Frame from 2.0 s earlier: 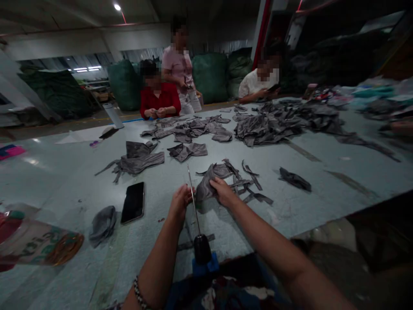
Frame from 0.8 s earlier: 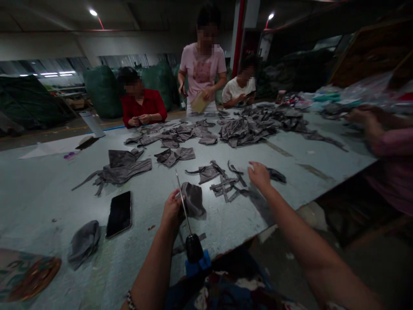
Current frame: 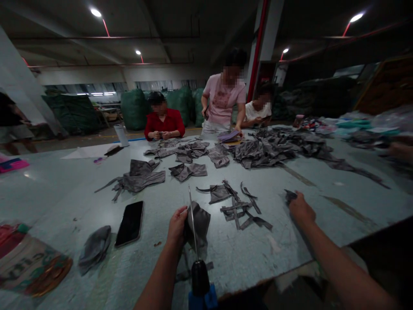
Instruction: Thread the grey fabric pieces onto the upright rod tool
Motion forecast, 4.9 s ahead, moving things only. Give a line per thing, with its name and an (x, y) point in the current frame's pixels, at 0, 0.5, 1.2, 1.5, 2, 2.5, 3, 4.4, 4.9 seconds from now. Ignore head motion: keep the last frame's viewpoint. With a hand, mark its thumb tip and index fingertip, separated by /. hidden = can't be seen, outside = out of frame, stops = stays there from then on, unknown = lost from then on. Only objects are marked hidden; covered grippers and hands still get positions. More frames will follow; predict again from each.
grey fabric piece: (197, 222) (197, 219) (196, 219) (197, 218) (196, 216) (194, 211) (199, 206) (189, 191) (188, 189)
small bunch of dark fabric pieces: (291, 198) (286, 203) (286, 205) (286, 206) (293, 207) stops
left hand: (190, 211)/(187, 207) (189, 211)/(187, 206) (189, 211)/(187, 206) (190, 213)/(186, 205) (189, 212)/(183, 205) (187, 207)/(183, 201) (189, 208)/(187, 204) (184, 186)/(180, 183) (185, 189)/(184, 186)
right hand: (293, 199)/(295, 194) (285, 199)/(286, 203) (288, 199)/(288, 202) (286, 192)/(288, 200) (208, 223)/(206, 205) (197, 217)/(194, 207) (200, 197)/(200, 199) (192, 187)/(191, 191) (191, 189)/(188, 189)

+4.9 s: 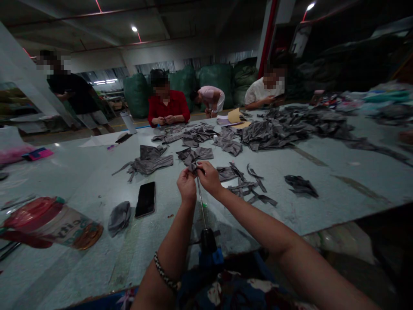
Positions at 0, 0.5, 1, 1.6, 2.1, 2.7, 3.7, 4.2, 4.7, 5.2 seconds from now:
right hand: (198, 169)/(195, 169) (196, 176)/(191, 175) (195, 177)/(192, 169) (201, 165)/(200, 155) (200, 167)/(197, 160) (201, 179)/(194, 171) (199, 181)/(194, 178) (200, 181)/(196, 176) (202, 176)/(199, 172) (198, 169)/(197, 168)

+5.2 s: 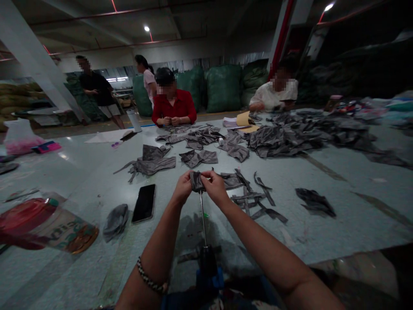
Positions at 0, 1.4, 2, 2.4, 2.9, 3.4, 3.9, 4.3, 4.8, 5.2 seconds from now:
grey fabric piece: (197, 181) (200, 185) (201, 194) (200, 194) (200, 188) (201, 189) (203, 185) (204, 183) (207, 185) (204, 191)
left hand: (200, 179)/(197, 179) (209, 191)/(207, 181) (211, 213)/(210, 203) (195, 198)/(197, 189) (208, 191)/(204, 186) (199, 177)/(200, 179) (203, 176)/(203, 173) (200, 172)/(203, 173) (206, 180)/(208, 175) (206, 189)/(207, 189)
right hand: (201, 176)/(200, 175) (211, 206)/(215, 214) (208, 208)/(205, 212) (205, 221)/(205, 228) (226, 214)/(225, 220) (219, 190)/(216, 190) (203, 177)/(204, 179) (212, 172)/(213, 180) (214, 174)/(211, 174) (206, 175)/(206, 184)

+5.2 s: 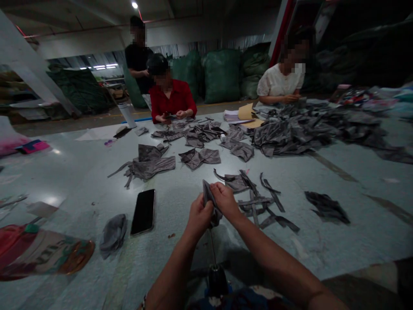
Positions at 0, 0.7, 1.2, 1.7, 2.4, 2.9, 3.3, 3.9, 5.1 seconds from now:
grey fabric piece: (210, 203) (207, 198) (207, 202) (208, 205) (207, 206) (205, 199) (204, 203) (207, 202) (203, 192)
left hand: (212, 201)/(213, 201) (206, 185)/(206, 195) (208, 191)/(211, 191) (207, 193)/(208, 183) (209, 192)/(210, 185) (192, 186)/(193, 195) (194, 202)/(196, 210) (204, 183)/(206, 187) (192, 178)/(195, 185)
right hand: (211, 184)/(212, 194) (211, 185)/(210, 192) (211, 189)/(209, 190) (208, 189)/(207, 189) (211, 193)/(208, 192) (205, 181)/(203, 184) (207, 194)/(211, 204) (207, 193)/(209, 205) (202, 184)/(203, 186)

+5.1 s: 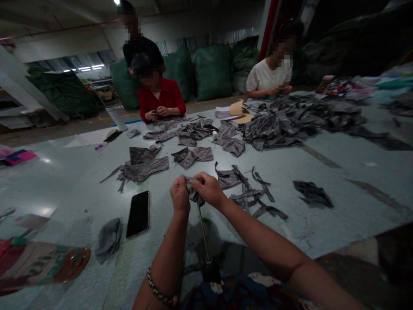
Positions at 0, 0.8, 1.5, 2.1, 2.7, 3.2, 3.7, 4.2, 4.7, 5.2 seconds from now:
grey fabric piece: (194, 189) (192, 200) (198, 201) (197, 199) (196, 204) (197, 188) (200, 197) (193, 197) (204, 193) (201, 200)
left hand: (183, 177)/(187, 183) (185, 198)/(182, 195) (192, 180)/(196, 187) (194, 180)/(197, 184) (194, 179)/(198, 184) (182, 185)/(185, 185) (196, 208)/(198, 207) (191, 208)/(191, 216) (196, 180)/(199, 189) (196, 183)/(198, 195)
right hand: (192, 182)/(194, 184) (200, 196)/(203, 211) (200, 194)/(200, 202) (199, 194)/(201, 203) (201, 194)/(202, 202) (199, 174)/(197, 178) (202, 192)/(200, 184) (200, 195)/(200, 203) (211, 181)/(207, 180) (199, 181)/(199, 189)

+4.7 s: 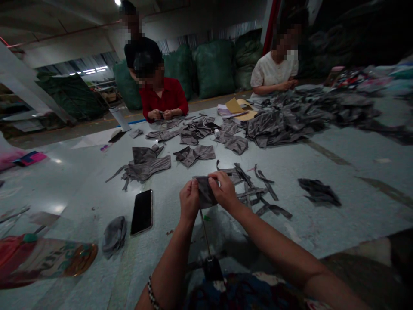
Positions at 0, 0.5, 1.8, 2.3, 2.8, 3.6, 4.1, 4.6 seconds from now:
grey fabric piece: (205, 191) (202, 198) (200, 194) (190, 221) (187, 223) stops
grey fabric piece: (232, 176) (232, 176) (232, 176) (228, 179) (232, 165) (210, 185) (208, 191) (204, 186)
small bunch of dark fabric pieces: (319, 192) (319, 192) (319, 192) (319, 192) (319, 192) (308, 186) (309, 187) hidden
left hand: (196, 179)/(200, 188) (196, 182)/(199, 194) (194, 174)/(194, 186) (182, 196)/(179, 199) (207, 189)/(208, 192) (204, 183)/(201, 181) (198, 178)/(199, 182) (200, 185)/(198, 182)
right hand: (212, 179)/(208, 178) (200, 180)/(200, 188) (203, 179)/(198, 185) (222, 186)/(222, 187) (240, 159)/(239, 161) (307, 184)/(308, 181) (316, 177)/(315, 182) unknown

